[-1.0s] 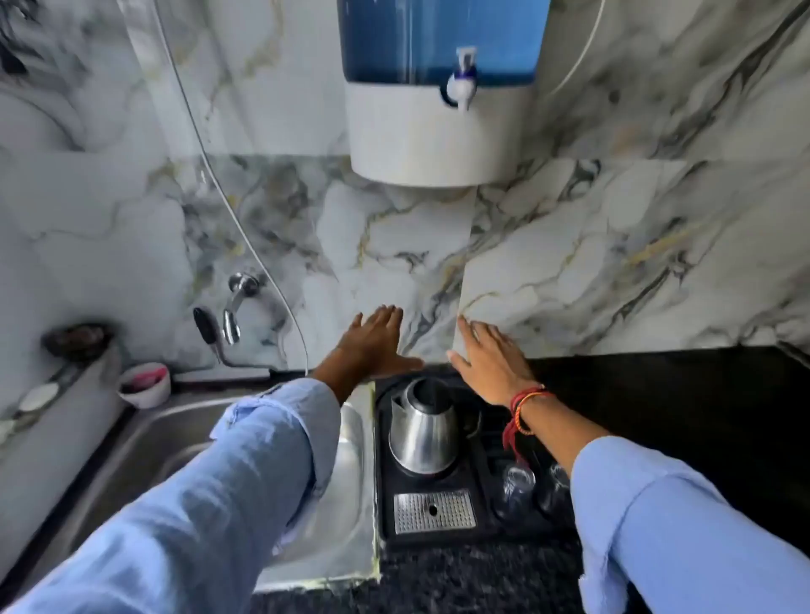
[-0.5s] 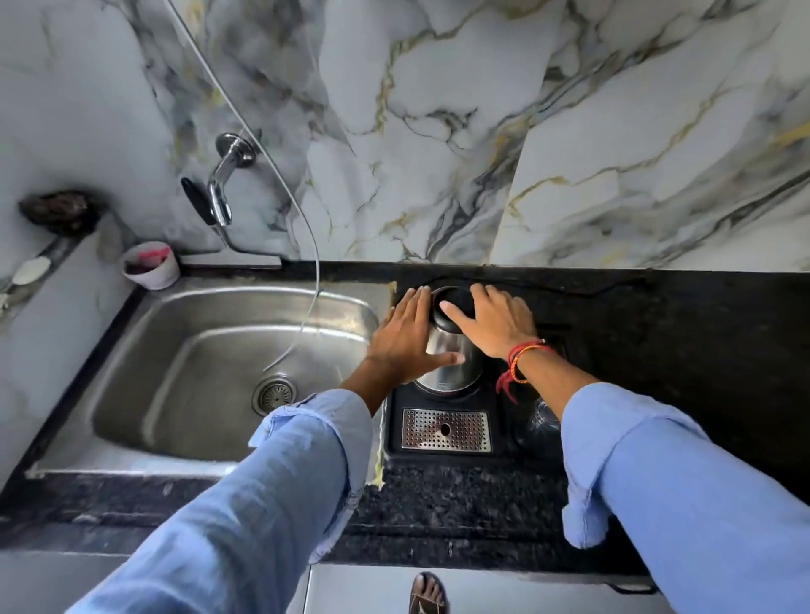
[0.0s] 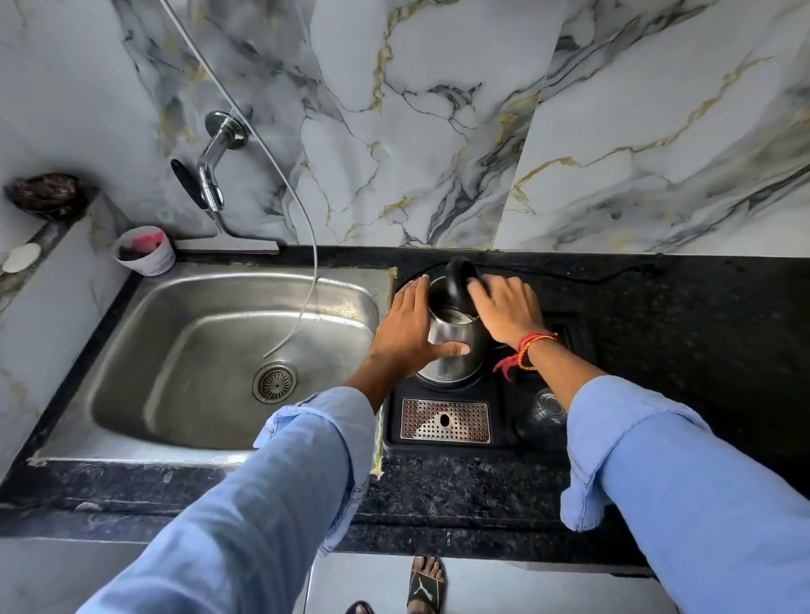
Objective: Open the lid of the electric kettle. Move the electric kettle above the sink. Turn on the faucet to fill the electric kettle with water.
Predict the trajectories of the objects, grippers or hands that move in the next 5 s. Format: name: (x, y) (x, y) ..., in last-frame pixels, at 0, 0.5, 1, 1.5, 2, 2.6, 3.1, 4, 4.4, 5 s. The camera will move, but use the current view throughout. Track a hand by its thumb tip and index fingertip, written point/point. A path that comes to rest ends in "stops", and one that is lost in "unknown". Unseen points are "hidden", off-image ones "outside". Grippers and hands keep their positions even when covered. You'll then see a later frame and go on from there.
stainless steel electric kettle: (452, 335) (442, 327) (272, 248) (148, 271) (159, 252) (157, 242) (161, 235) (168, 235) (161, 231) (151, 229)
left hand: (470, 347)/(422, 278) (458, 341)/(415, 277) (337, 269)/(306, 206) (210, 269)/(207, 238) (221, 188)/(199, 202) (205, 273)/(204, 227) (214, 270)/(207, 221) (216, 269)/(204, 223) (216, 267)/(207, 222) (214, 201)/(214, 209)
right hand: (476, 287)/(486, 295) (481, 260)/(484, 294) (346, 168)/(370, 211) (235, 198)/(260, 231) (241, 199)/(260, 228) (233, 186)/(245, 221) (243, 185)/(247, 216) (239, 183)/(254, 219) (235, 178)/(242, 210) (241, 178)/(246, 209)

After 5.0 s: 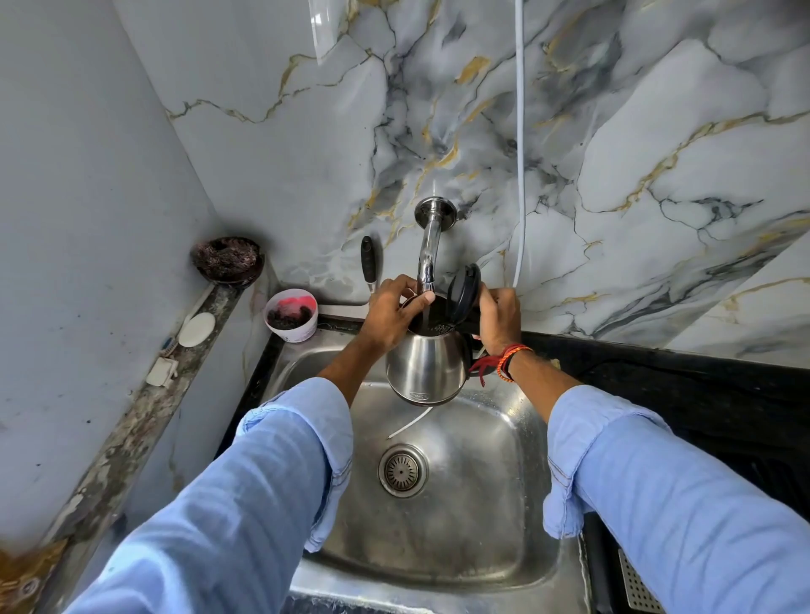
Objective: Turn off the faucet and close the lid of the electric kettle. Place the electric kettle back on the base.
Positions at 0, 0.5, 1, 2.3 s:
stainless steel electric kettle: (428, 356) (426, 371) (472, 396) (755, 513)
left hand: (431, 297)/(420, 301) (409, 301)/(408, 318) (500, 385)/(463, 317) (788, 543)/(728, 426)
right hand: (473, 278)/(474, 313) (468, 296)/(469, 331) (506, 323)/(527, 359) (792, 511)/(750, 424)

